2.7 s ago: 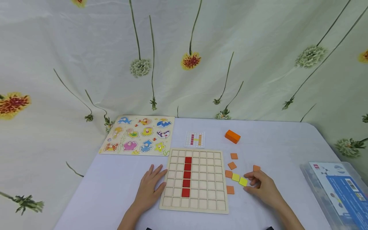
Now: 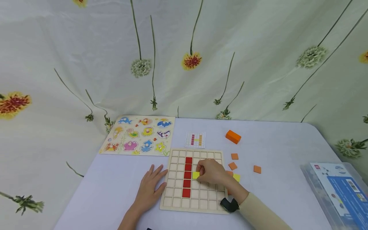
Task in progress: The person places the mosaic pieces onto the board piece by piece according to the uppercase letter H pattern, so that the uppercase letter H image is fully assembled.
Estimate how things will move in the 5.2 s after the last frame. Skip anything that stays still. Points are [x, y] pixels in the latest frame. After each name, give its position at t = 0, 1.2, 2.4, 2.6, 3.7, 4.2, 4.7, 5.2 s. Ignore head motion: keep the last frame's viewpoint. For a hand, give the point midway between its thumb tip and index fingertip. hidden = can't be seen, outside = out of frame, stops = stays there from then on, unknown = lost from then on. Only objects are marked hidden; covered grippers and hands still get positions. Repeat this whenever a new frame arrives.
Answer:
yellow square mosaic tile: [237, 178] [237, 178] [237, 178] [237, 178] [237, 177] [237, 172] [224, 167] [210, 167]
right hand: [191, 176] [232, 167] [231, 179] [231, 179] [231, 178] [231, 173] [218, 168] [205, 169]

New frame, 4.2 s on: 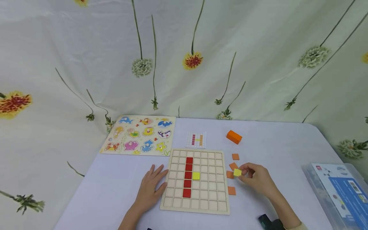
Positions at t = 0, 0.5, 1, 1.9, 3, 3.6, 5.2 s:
yellow square mosaic tile: [237, 172] [224, 167] [211, 168] [205, 175] stops
right hand: [231, 173] [219, 169] [205, 169] [199, 176] [208, 169] [249, 158] [251, 170]

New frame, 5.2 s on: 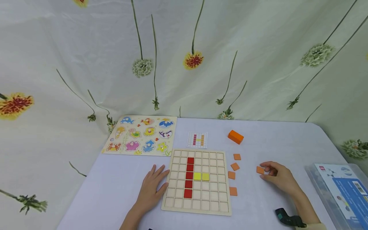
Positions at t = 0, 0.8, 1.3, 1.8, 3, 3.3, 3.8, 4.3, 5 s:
orange square mosaic tile: [260, 170] [260, 169] [246, 158] [224, 156] [213, 162] stops
right hand: [253, 171] [253, 170] [239, 159] [219, 157] [207, 163] [215, 157] [235, 149] [237, 151] [233, 156]

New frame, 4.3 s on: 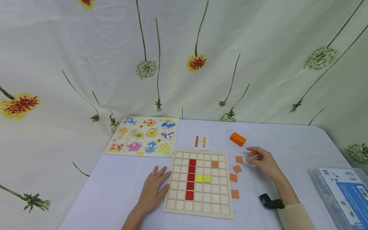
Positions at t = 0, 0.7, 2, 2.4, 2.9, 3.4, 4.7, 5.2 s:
orange square mosaic tile: [239, 159] [239, 159] [241, 159] [241, 157] [233, 161] [220, 167] [215, 171] [215, 171]
right hand: [239, 153] [235, 158] [235, 159] [235, 158] [228, 162] [215, 168] [218, 165] [232, 160]

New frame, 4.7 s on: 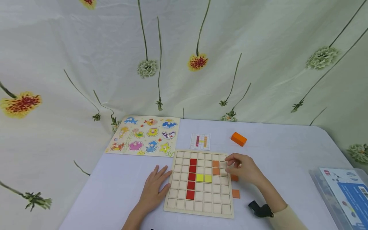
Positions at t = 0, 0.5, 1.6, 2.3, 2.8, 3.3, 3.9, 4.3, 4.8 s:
orange square mosaic tile: [238, 169] [238, 169] [238, 169] [238, 169] [238, 168] [238, 166] [226, 172] [218, 177] [216, 179]
right hand: [218, 165] [233, 160] [233, 166] [232, 168] [232, 168] [233, 166] [221, 173] [212, 178] [211, 180]

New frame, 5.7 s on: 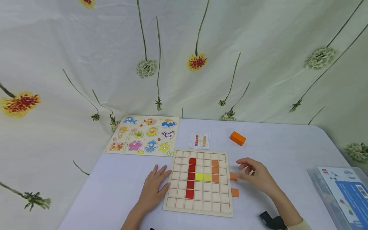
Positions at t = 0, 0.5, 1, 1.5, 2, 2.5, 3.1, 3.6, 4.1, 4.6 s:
orange square mosaic tile: [233, 176] [233, 176] [233, 176] [233, 176] [233, 176] [234, 175] [229, 180] [220, 184] [216, 187] [216, 187]
right hand: [229, 169] [230, 173] [228, 177] [227, 177] [227, 177] [228, 176] [224, 180] [214, 185] [211, 188] [210, 189]

